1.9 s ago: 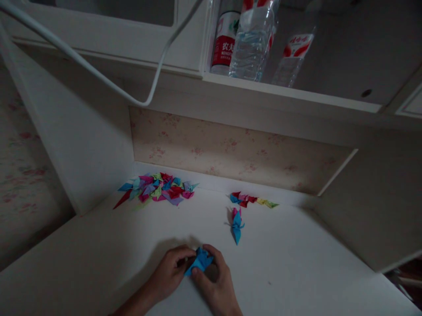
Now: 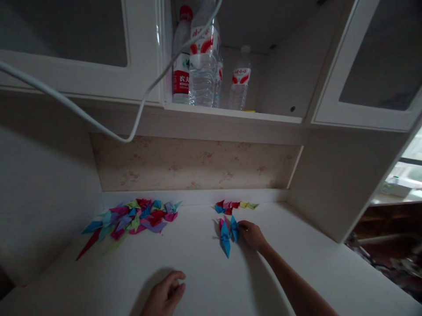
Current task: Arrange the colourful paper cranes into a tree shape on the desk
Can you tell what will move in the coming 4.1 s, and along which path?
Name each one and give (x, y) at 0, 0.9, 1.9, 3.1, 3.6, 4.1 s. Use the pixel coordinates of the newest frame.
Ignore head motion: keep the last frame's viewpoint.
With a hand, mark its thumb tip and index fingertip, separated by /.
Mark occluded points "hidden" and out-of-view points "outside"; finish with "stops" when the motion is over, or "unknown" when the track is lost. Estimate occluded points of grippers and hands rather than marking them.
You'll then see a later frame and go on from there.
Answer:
red paper crane: hidden (152, 217) (159, 216) (221, 213) (221, 216) (221, 217)
left hand: (186, 282)/(186, 280) (184, 284)/(187, 289) (154, 223)/(157, 223) (215, 213)/(218, 211) (217, 213)/(221, 212) (210, 221)/(214, 216)

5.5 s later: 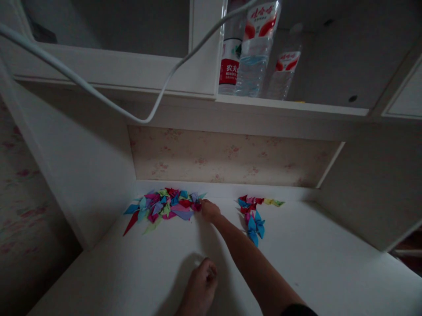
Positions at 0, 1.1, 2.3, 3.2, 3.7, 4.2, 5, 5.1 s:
magenta paper crane: (196, 206) (266, 213) (256, 211) stops
small blue paper crane: hidden hidden hidden (156, 203) (162, 201) (169, 199) (241, 212) (257, 205)
left hand: (214, 281)/(216, 276) (216, 275)/(216, 278) (217, 276)/(219, 280) (183, 236)/(186, 235) (174, 201)/(171, 203) (170, 198)/(170, 200) (233, 212)/(228, 213) (247, 204)/(245, 205)
right hand: (199, 211)/(200, 205) (275, 211)/(271, 213) (274, 207)/(264, 202) (249, 286)/(245, 293) (249, 281)/(246, 285) (251, 281)/(246, 284) (253, 295)/(241, 294) (253, 296)/(240, 293)

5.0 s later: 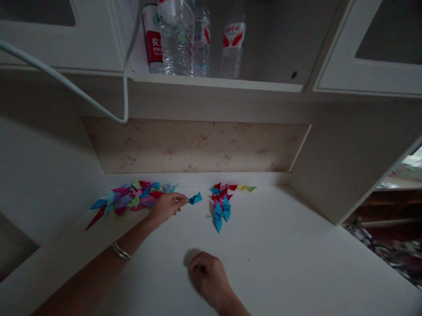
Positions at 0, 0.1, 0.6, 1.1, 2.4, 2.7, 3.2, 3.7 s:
small blue paper crane: (195, 199) (214, 192) (234, 189) (232, 191) (226, 193) stops
dark red paper crane: (157, 194) (157, 194) (157, 194) (157, 194) (157, 194) (157, 194) (160, 196) (166, 199)
left hand: (188, 199)/(187, 201) (206, 191)/(206, 193) (232, 187)/(229, 184) (230, 188)/(227, 185) (154, 260)/(142, 265) (155, 258)/(144, 262) (161, 260)/(152, 262) (158, 257)/(151, 263)

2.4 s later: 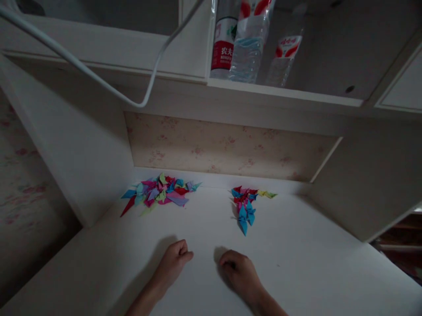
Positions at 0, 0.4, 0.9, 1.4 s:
dark red paper crane: (181, 190) (181, 190) (184, 192) (192, 196)
right hand: (229, 265)/(219, 266) (189, 203)/(185, 201) (184, 193)/(187, 194) (194, 197)/(193, 199)

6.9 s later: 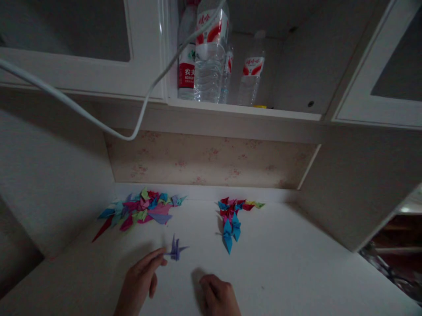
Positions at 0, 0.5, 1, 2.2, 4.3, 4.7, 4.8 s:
lavender paper crane: (175, 251) (207, 272) (207, 280) (200, 291) hidden (212, 283) (232, 271)
right hand: (202, 278)/(198, 289) (216, 267)/(213, 252) (216, 269)/(208, 284) (220, 267)/(216, 273) (239, 230)/(236, 227) (249, 270)/(245, 275) (248, 278)/(245, 285)

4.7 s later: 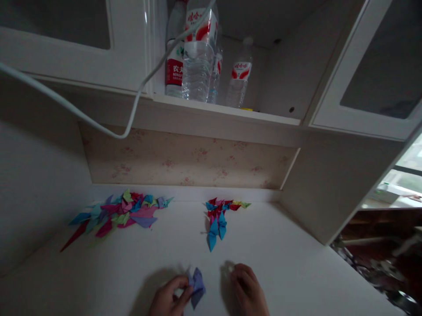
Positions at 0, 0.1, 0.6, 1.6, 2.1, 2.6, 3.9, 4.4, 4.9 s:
lavender paper crane: (196, 286) (217, 271) (226, 241) stops
left hand: (201, 281)/(200, 287) (214, 270)/(213, 278) (221, 240)/(225, 246) (185, 286)/(192, 278) outside outside outside (146, 313)/outside (147, 292)/(156, 286)
right hand: (233, 270)/(229, 274) (232, 278)/(229, 285) (230, 278)/(226, 283) unknown

